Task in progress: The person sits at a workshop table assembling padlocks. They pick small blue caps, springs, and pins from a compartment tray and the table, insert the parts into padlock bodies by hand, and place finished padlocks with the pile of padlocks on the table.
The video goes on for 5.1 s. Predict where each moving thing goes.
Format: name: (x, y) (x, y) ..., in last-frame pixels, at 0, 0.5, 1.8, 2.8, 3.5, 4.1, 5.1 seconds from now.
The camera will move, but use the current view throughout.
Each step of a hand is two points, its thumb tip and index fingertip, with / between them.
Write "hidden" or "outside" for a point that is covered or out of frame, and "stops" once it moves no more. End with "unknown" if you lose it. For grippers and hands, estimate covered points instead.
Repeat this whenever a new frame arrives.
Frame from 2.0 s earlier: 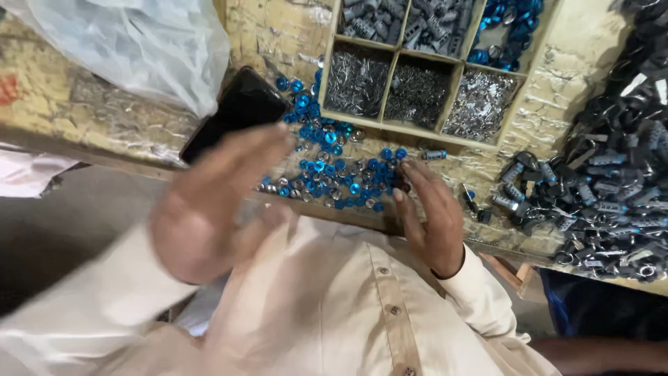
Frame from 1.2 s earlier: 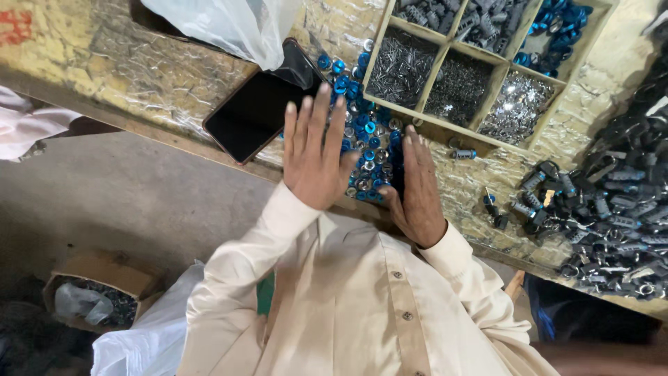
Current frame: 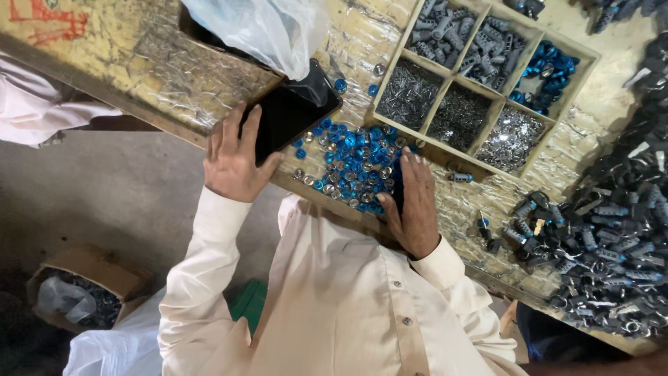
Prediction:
black smartphone: (287, 111) (271, 104) (256, 84) stops
handful of blue caps: (355, 162) (355, 162) (358, 166) (364, 156) (367, 155) (367, 159) (357, 144)
left hand: (281, 154)/(258, 104) (266, 142)/(230, 107) (334, 207)/(320, 121) (368, 189)/(378, 132) (367, 177)/(376, 139) (369, 182)/(377, 142) (369, 162)/(374, 144)
right hand: (380, 193)/(406, 156) (378, 195)/(404, 157) (377, 208)/(410, 163) (366, 176)/(385, 139) (376, 171)/(388, 142) (376, 176)/(391, 143) (379, 167)/(389, 139)

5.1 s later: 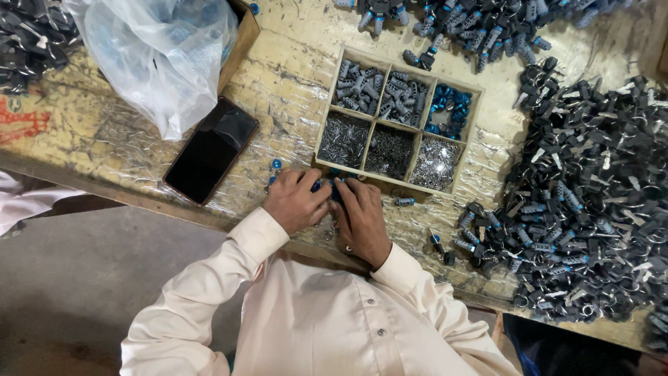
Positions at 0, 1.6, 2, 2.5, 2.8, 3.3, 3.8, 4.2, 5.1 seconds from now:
handful of blue caps: (313, 188) (274, 124) hidden hidden hidden hidden hidden hidden hidden
handful of blue caps: hidden (324, 193) (324, 193) (324, 193) (324, 193) (324, 193) (337, 205) (340, 210) (355, 201)
left hand: (326, 203)/(327, 186) (272, 82)/(275, 95) unknown
right hand: (335, 206)/(337, 180) (331, 207)/(335, 180) (330, 209)/(334, 181) (327, 211)/(330, 183) (327, 208)/(330, 181) (351, 237)/(367, 200) (352, 227)/(368, 192) (362, 229)/(366, 196) (355, 230)/(370, 199)

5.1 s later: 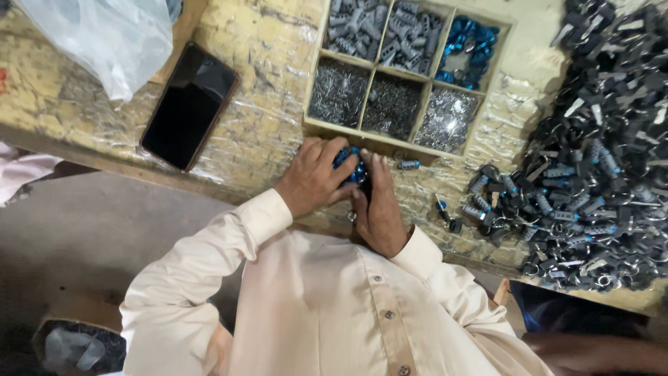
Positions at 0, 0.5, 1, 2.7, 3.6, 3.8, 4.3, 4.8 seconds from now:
handful of blue caps: (350, 165) (332, 157) (327, 156) hidden hidden hidden hidden hidden
handful of blue caps: hidden hidden hidden (333, 167) (362, 192) (353, 192) (383, 197) (366, 176)
left hand: (354, 187)/(354, 154) (354, 177)/(351, 156) (347, 149)/(350, 138) (345, 98)/(341, 19) (365, 212)/(367, 155) (342, 221)/(346, 167) (377, 235)/(404, 182) (374, 202)/(381, 181)
right hand: (357, 192)/(373, 158) (359, 185)/(362, 156) (361, 171)/(366, 140) (360, 190)/(369, 155) (388, 179)/(399, 154) (374, 189)/(374, 171) (392, 215)/(401, 195) (379, 203)/(380, 190)

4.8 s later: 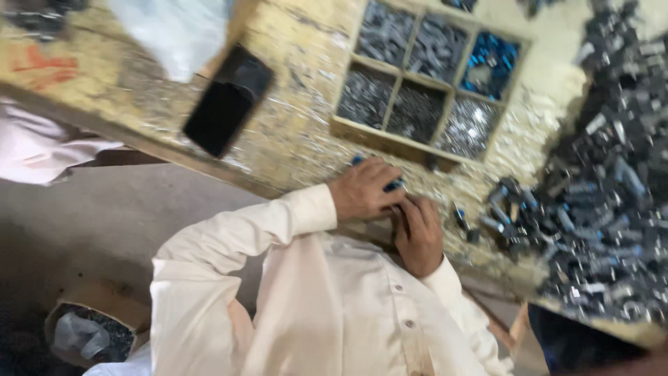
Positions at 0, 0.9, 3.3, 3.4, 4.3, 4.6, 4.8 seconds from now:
handful of blue caps: (386, 184) (385, 162) hidden hidden hidden hidden hidden
small bunch of blue caps: hidden (338, 159) (338, 159) (338, 159) (350, 166) (365, 174) (356, 183)
left hand: (392, 212)/(400, 191) (395, 182)/(398, 168) outside outside (359, 216)/(336, 152) (365, 201)/(371, 165) (355, 208)/(363, 177)
right hand: (397, 212)/(399, 199) (410, 179)/(415, 175) (409, 197)/(413, 194) (411, 191)/(415, 189) (411, 207)/(415, 193) (403, 195)/(412, 178) (404, 194)/(411, 179)

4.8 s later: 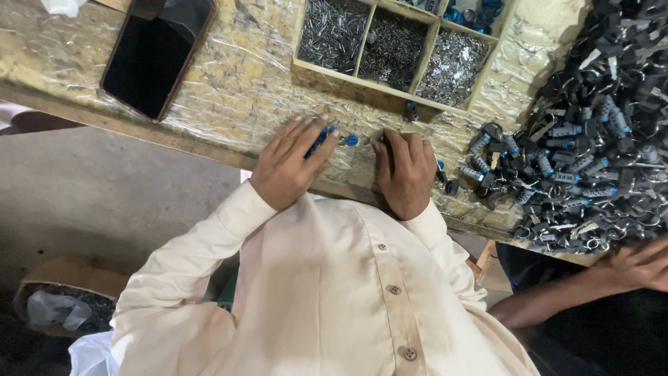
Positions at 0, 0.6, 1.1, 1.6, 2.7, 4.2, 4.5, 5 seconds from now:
small bunch of blue caps: (327, 137) (323, 137) (334, 136) (334, 134) (388, 170) (385, 179) (390, 179) (390, 180)
left hand: (328, 164)/(335, 130) (318, 169)/(320, 129) (320, 159)/(322, 141) (313, 153)/(313, 141) (311, 146)/(315, 131) (320, 147)/(322, 123) (331, 151)/(328, 138) (352, 163)/(351, 146)
right hand: (380, 145)/(387, 128) (350, 155)/(353, 131) (364, 165)/(374, 146) (409, 161)/(387, 155) (395, 150)/(382, 162) (390, 142)/(391, 177) (389, 144)/(383, 172) (390, 149)/(383, 172)

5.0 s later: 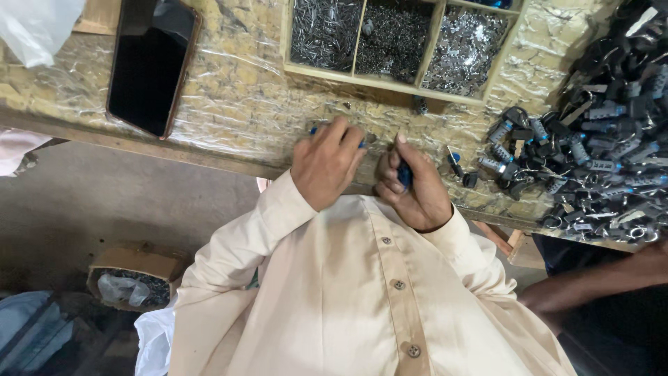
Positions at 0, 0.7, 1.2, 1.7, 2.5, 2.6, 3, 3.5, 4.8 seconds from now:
small bunch of blue caps: (404, 174) (401, 173) (401, 174) (377, 182) (398, 168) (368, 171) (356, 143) outside hidden
left hand: (365, 156)/(362, 138) (330, 146)/(317, 129) (314, 164)/(294, 138) (350, 182)/(338, 160) (339, 152)/(358, 125) (352, 139)/(387, 128) (372, 164)/(382, 121) outside outside
right hand: (404, 137)/(398, 162) (398, 134)/(393, 162) (393, 137)/(397, 166) (381, 146)/(373, 169) (401, 121)/(392, 154) (373, 152)/(372, 162) (325, 186)/(331, 129) (409, 152)/(416, 101) (416, 134)/(433, 104)

